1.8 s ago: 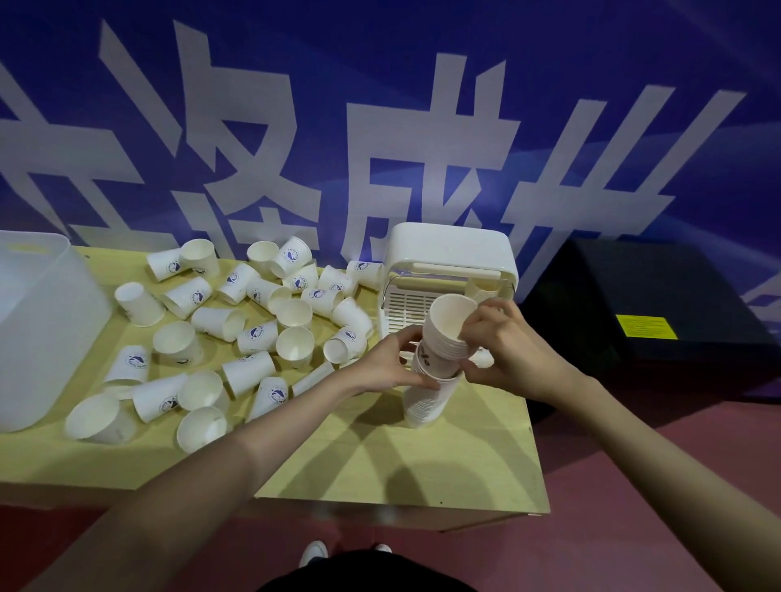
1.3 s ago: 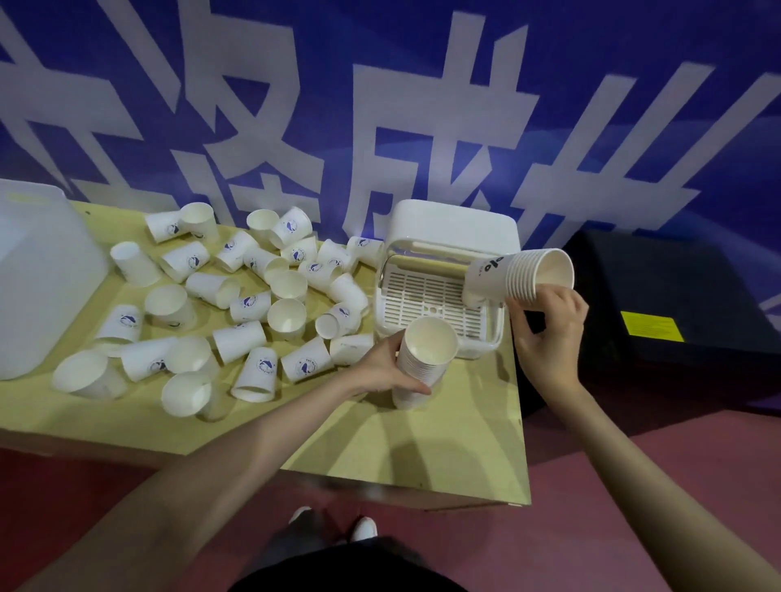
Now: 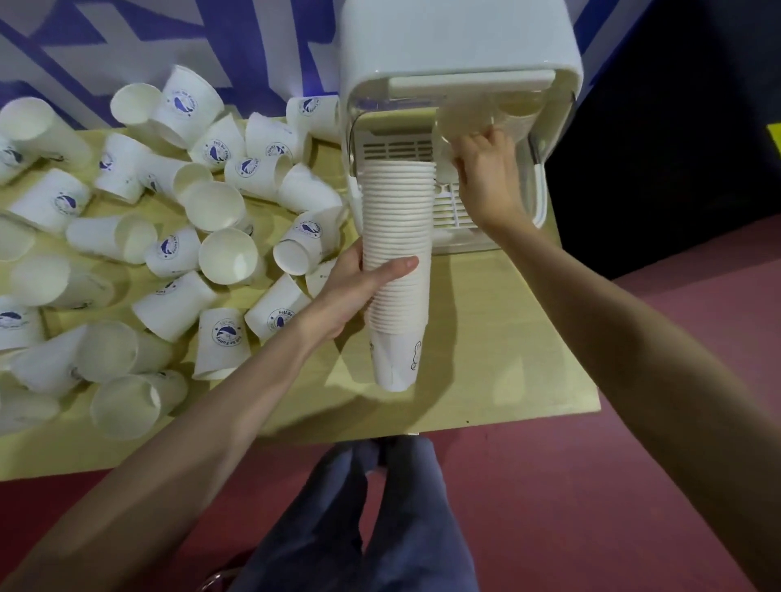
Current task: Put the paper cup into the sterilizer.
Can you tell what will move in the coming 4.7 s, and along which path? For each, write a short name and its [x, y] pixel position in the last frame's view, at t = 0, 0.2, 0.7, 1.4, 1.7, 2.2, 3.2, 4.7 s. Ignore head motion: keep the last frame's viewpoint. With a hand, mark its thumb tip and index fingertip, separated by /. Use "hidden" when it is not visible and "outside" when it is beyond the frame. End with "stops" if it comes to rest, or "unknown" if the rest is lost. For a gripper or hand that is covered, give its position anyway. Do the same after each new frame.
short stack of paper cups: [398, 186] [386, 189] [381, 185] [381, 257] [377, 273] [414, 235] [382, 151] [393, 131]
short stack of paper cups: [398, 228] [388, 231] [381, 230] [365, 296] [358, 312] [367, 323] [344, 277] [409, 262]
short stack of paper cups: [398, 269] [388, 266] [374, 272] [336, 327] [330, 344] [340, 355] [325, 316] [339, 339]
stack of paper cups with rabbit print: [397, 342] [387, 346] [359, 353] [274, 394] [272, 403] [286, 420] [291, 384] [272, 398]
left hand: [415, 264]/[403, 239] [403, 264]/[396, 241] [383, 258]/[390, 248] [366, 283]/[377, 310] [366, 299]/[379, 312] [370, 292]/[373, 330] [331, 247]/[355, 274] [358, 317]/[369, 332]
right hand: [476, 161]/[461, 154] [472, 153]/[460, 138] [487, 184]/[473, 150] [391, 287]/[390, 276] [380, 316]/[377, 298] [425, 248]/[439, 226] [399, 156]/[392, 124] [422, 269]/[430, 258]

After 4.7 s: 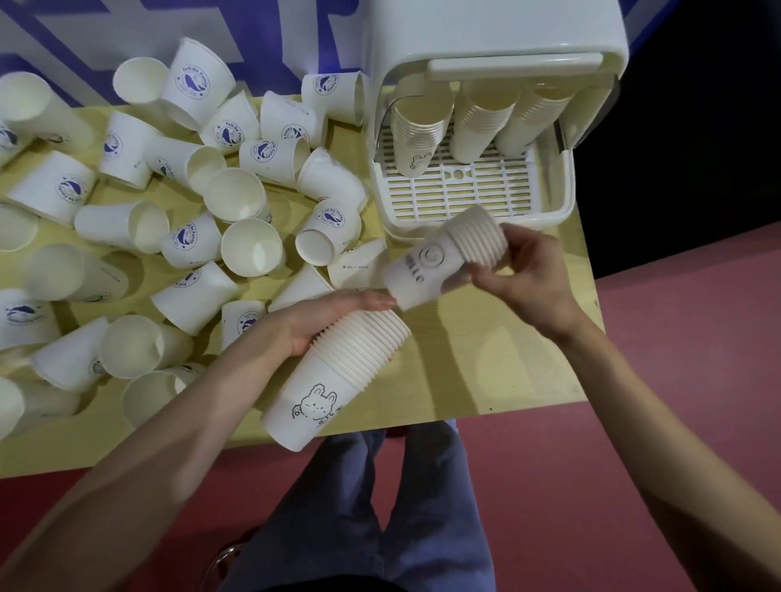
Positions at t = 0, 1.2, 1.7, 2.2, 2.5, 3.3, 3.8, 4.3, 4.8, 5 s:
short stack of paper cups: [447, 256] [424, 169] [431, 167] stops
short stack of paper cups: [376, 336] [349, 267] [424, 284] [476, 279] [496, 278] [596, 189] [617, 147] [567, 146] [555, 141] [551, 140]
stack of paper cups with rabbit print: [315, 397] [316, 355] [357, 360] [408, 343] [432, 346] [500, 286] [548, 164] [508, 158] [499, 160] [498, 160]
left hand: [399, 315]/[402, 326] [339, 224]/[376, 270] [429, 237]/[454, 283] [484, 292]/[475, 315] [501, 295]/[502, 323] [561, 243]/[519, 220] [582, 200]/[554, 121] [519, 189]/[521, 117] [513, 190]/[506, 125] [511, 191]/[504, 123]
right hand: [462, 265]/[471, 253] [444, 208]/[430, 176] [429, 308]/[423, 288] [480, 305]/[481, 282] [496, 301]/[499, 275] [615, 201]/[634, 179] [609, 188]/[607, 180] [569, 178]/[554, 181] [568, 175]/[551, 187] [559, 171]/[550, 184]

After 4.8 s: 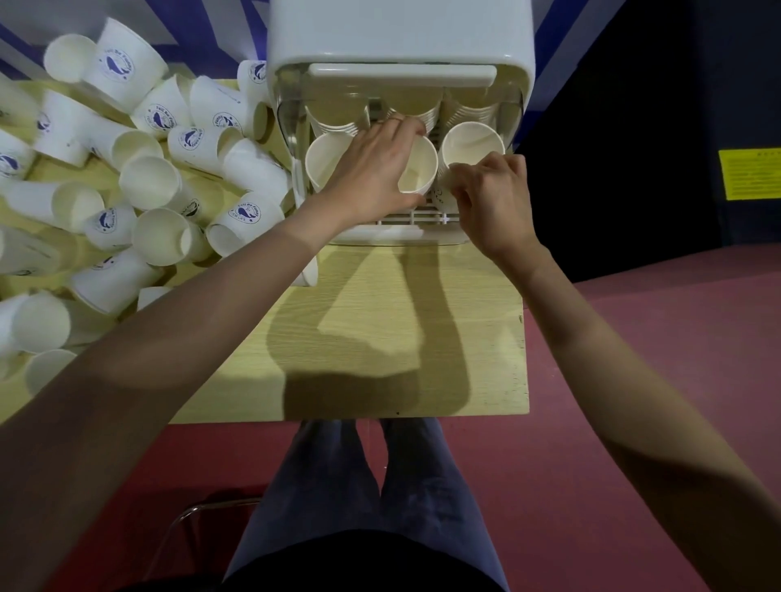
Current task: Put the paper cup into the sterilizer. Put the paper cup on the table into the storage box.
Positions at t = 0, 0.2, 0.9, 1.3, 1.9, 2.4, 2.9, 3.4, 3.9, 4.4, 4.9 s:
short stack of paper cups: [470, 151] [466, 150] [458, 167] [458, 167] [458, 167] [458, 167] [458, 167] [458, 167] [458, 167] hidden hidden
clear sterilizer lid with white handle: [402, 77] [402, 77] [409, 81] [414, 123] [417, 168] [431, 157] stops
white paper cup with blue logo: [49, 369] [49, 369] [49, 369] [49, 369] [49, 369] [49, 369] [49, 369] [52, 386] outside outside outside
white paper cup with blue logo: [213, 292] [213, 292] [213, 292] [213, 292] [213, 292] [213, 292] [213, 292] [209, 323] [110, 349] outside outside
left hand: [425, 200]/[420, 131] [422, 200]/[418, 129] [344, 85]/[345, 57] [341, 127]/[344, 118] [330, 255]/[344, 240] [229, 290]/[235, 277] [93, 393]/[55, 385] [58, 406]/[64, 403] outside outside outside
right hand: [480, 188]/[461, 199] [470, 184]/[462, 196] [471, 86]/[469, 62] [466, 129]/[464, 116] [454, 240]/[454, 235] [372, 293]/[363, 282] [221, 342]/[210, 308] [225, 310]/[221, 309] [107, 343]/[125, 323] outside outside

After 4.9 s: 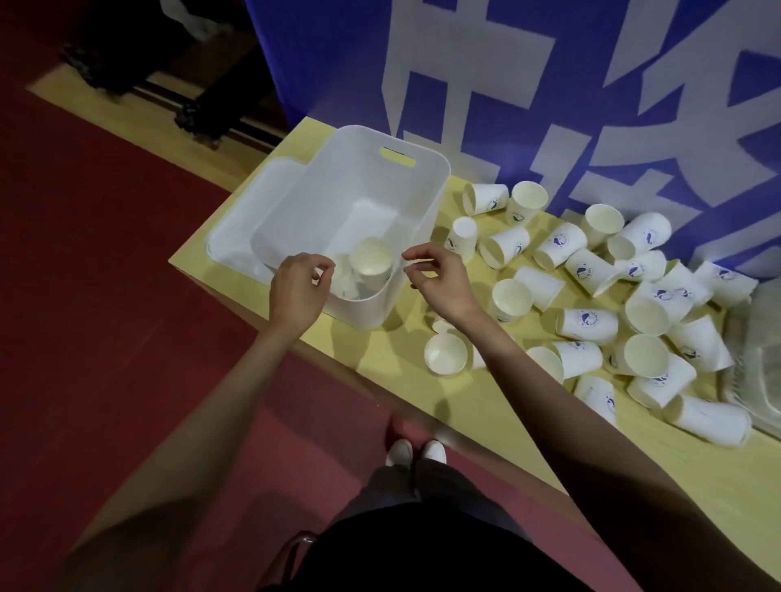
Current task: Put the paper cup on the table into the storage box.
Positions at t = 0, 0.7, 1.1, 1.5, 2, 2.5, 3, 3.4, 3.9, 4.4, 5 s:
white paper cup with blue logo: [445, 354] [446, 351] [426, 243] [329, 242] [334, 239] [340, 235] [340, 235] hidden hidden hidden hidden
white paper cup with blue logo: [543, 365] [541, 370] [516, 279] [397, 210] [388, 220] [380, 229] [380, 229] hidden hidden hidden hidden
white paper cup with blue logo: [454, 310] [454, 310] [454, 310] [454, 310] [454, 310] [454, 311] [469, 238] [328, 248] [337, 253] [337, 253] hidden
white paper cup with blue logo: [510, 299] [510, 299] [510, 299] [510, 299] [510, 299] [510, 299] [532, 225] [393, 202] [379, 226] [379, 226] hidden
white paper cup with blue logo: [478, 356] [478, 356] [478, 356] [478, 356] [478, 356] [478, 356] [478, 356] [478, 356] [478, 356] [484, 336] [431, 209]
white paper cup with blue logo: [578, 359] [578, 359] [578, 359] [578, 359] [578, 359] [578, 359] [578, 359] [578, 359] [578, 359] [565, 358] [498, 299]
left hand: [327, 269]/[331, 266] [436, 369]/[438, 363] [398, 230]/[401, 227] [330, 221]/[335, 220] [385, 215]/[394, 208] [435, 325]/[440, 292] [434, 227]/[442, 209] [290, 229]/[293, 230] [395, 236]/[403, 228] [481, 331]/[455, 317] [412, 207]/[409, 204]
right hand: [413, 270]/[405, 259] [534, 414]/[526, 401] [517, 329]/[510, 300] [407, 235]/[390, 216] [502, 253]/[488, 239] [513, 334]/[498, 315] [513, 272]/[511, 224] [393, 221]/[383, 189] [498, 267]/[485, 247] [548, 364]/[581, 366] [522, 292]/[522, 274]

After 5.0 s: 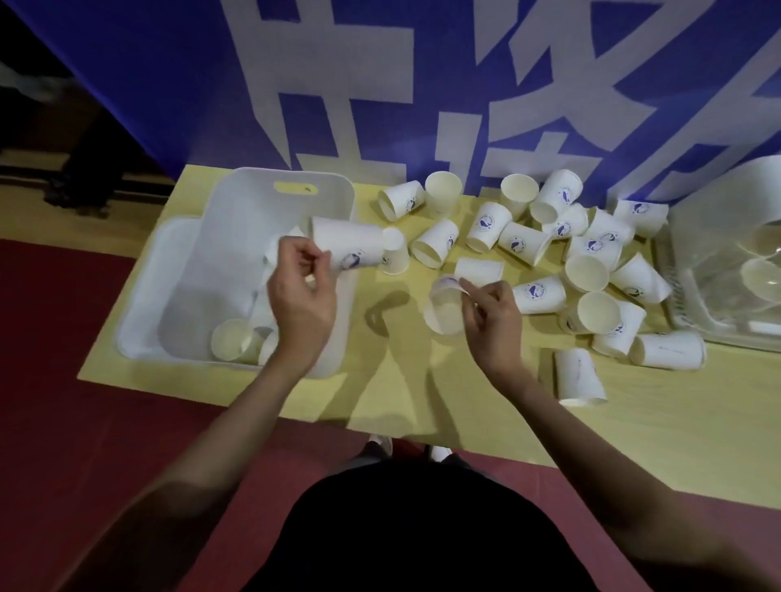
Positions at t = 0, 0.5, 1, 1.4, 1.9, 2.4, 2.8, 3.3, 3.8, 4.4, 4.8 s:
white paper cup with blue logo: [347, 244] [253, 303] [259, 308] [259, 308] [259, 308] [259, 308] hidden hidden hidden hidden hidden
white paper cup with blue logo: [447, 305] [312, 270] [304, 262] [304, 262] hidden hidden hidden hidden hidden hidden hidden
white paper cup with blue logo: [537, 295] [537, 295] [537, 295] [537, 295] [545, 300] [442, 239] [249, 229] hidden hidden hidden hidden
white paper cup with blue logo: [578, 376] [578, 376] [578, 376] [562, 372] [588, 381] [512, 327] [338, 194] [315, 242] [315, 242] hidden hidden
white paper cup with blue logo: [393, 250] [393, 250] [393, 250] [393, 250] [393, 250] [393, 250] [393, 250] [393, 250] [389, 246] [310, 161] [258, 229]
white paper cup with blue logo: [480, 272] [480, 272] [480, 272] [480, 272] [480, 272] [480, 272] [480, 272] [480, 272] [476, 269] [403, 171] [324, 173]
left hand: [323, 255]/[318, 254] [222, 294]/[221, 290] [357, 284]/[357, 270] [505, 319]/[505, 298] [525, 318]/[527, 281] [449, 271]/[415, 238] [268, 254]/[232, 249] [282, 218]/[270, 195] [399, 249]/[397, 230] [314, 169]/[286, 144] [259, 230]/[234, 203]
right hand: [466, 298]/[460, 279] [319, 250]/[319, 235] [508, 341]/[509, 321] [545, 392]/[579, 367] [576, 401]/[608, 382] [508, 346]/[524, 321] [332, 220]/[352, 179] [397, 219]/[403, 200] [472, 281]/[471, 277] [409, 220]/[405, 196] [323, 212]/[324, 200]

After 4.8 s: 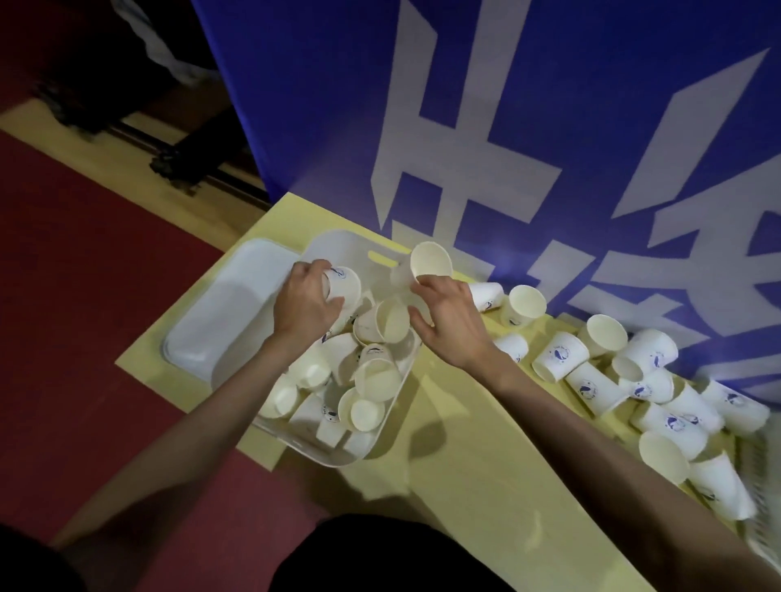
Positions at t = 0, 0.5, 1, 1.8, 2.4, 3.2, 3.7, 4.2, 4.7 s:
white paper cup with blue logo: [486, 295] [486, 295] [491, 293] [516, 286] [332, 253] [340, 265] [375, 313] [341, 279] [341, 279]
white paper cup with blue logo: [511, 348] [507, 350] [502, 353] [519, 389] [397, 313] [364, 326] [370, 329] hidden hidden
left hand: [341, 299]/[328, 266] [377, 287]/[378, 264] [492, 311]/[493, 292] [505, 276]/[504, 261] [322, 250]/[316, 241] [338, 268]/[337, 264] [359, 277]/[361, 274] [501, 302]/[511, 294] [506, 318]/[508, 319]
right hand: [412, 309]/[415, 293] [467, 335]/[463, 321] [500, 379]/[519, 346] [539, 386]/[535, 372] [421, 299]/[415, 287] [388, 317]/[380, 309] [447, 319]/[439, 310] [547, 393]/[560, 364] [553, 386]/[565, 345]

